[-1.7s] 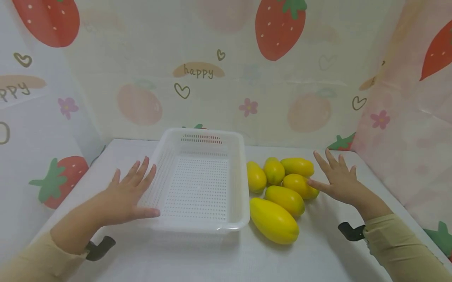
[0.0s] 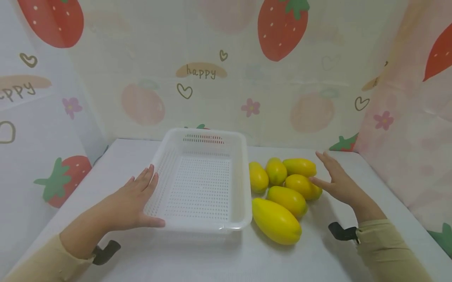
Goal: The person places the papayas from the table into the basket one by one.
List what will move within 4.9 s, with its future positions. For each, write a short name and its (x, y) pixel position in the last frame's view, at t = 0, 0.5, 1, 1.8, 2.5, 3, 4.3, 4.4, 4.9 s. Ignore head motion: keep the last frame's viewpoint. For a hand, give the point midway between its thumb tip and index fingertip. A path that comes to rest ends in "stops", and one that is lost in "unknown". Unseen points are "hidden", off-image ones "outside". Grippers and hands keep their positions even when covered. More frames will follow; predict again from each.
yellow papaya: (303, 187) (303, 187) (303, 187) (304, 187) (307, 186) (309, 185) (302, 159) (300, 156) (274, 145)
right hand: (304, 163) (303, 167) (300, 175) (297, 184) (303, 179) (305, 176) (301, 151) (298, 149) (275, 139)

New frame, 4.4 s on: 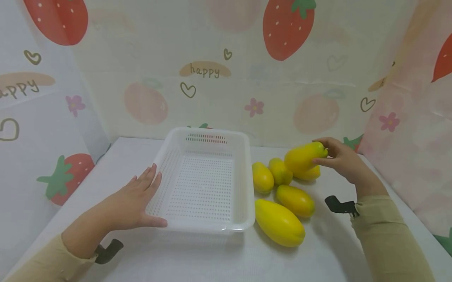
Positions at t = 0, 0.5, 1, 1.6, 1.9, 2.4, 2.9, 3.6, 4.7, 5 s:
yellow papaya: (305, 157) (279, 146) (250, 145) (223, 148) (213, 151) (203, 161) (220, 161) stops
right hand: (302, 150) (279, 139) (251, 139) (224, 141) (215, 144) (205, 152) (209, 150) (213, 150) (251, 143) (265, 145)

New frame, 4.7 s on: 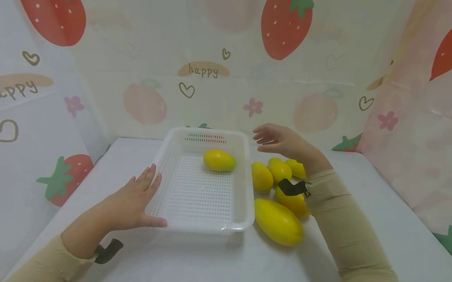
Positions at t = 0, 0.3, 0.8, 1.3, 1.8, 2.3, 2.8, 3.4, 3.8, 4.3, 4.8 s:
yellow papaya: (292, 201) (292, 201) (292, 201) (292, 201) (292, 201) (292, 201) (292, 203) (297, 196) (298, 189) (300, 176) (300, 165)
right hand: (250, 142) (264, 144) (281, 157) (291, 173) (290, 185) (288, 190) (288, 196) (293, 190) (295, 184) (296, 174) (295, 162)

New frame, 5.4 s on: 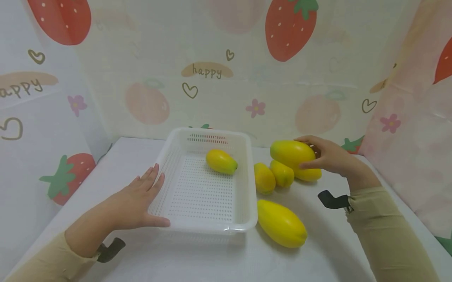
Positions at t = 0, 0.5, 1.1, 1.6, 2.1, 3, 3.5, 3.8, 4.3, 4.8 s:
yellow papaya: (293, 154) (274, 149) (251, 147) (231, 149) (217, 154) (210, 208) stops
right hand: (287, 153) (271, 149) (248, 147) (230, 149) (217, 153) (214, 156) (216, 155) (223, 153) (242, 151) (261, 150)

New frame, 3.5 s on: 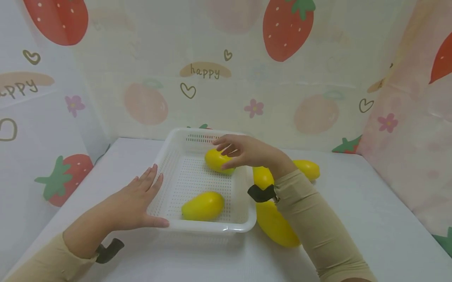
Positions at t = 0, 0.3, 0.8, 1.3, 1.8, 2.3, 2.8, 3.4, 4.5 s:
right hand: (215, 155) (221, 153) (240, 151) (260, 150) (277, 152) (291, 154) (299, 156) (303, 160) (298, 166)

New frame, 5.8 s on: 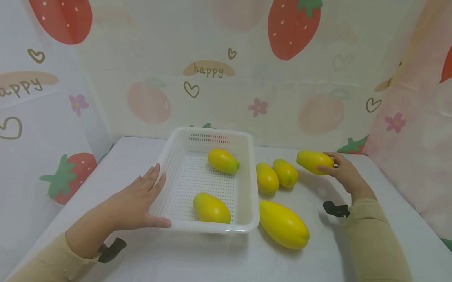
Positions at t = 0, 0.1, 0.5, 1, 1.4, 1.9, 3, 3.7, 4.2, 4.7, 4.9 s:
yellow papaya: (315, 162) (315, 161) (313, 155) (304, 145) (288, 139) (267, 136) (229, 145) (209, 175) stops
right hand: (311, 159) (310, 157) (309, 151) (301, 142) (287, 137) (267, 134) (231, 141) (223, 146) (224, 147) (226, 146) (231, 144)

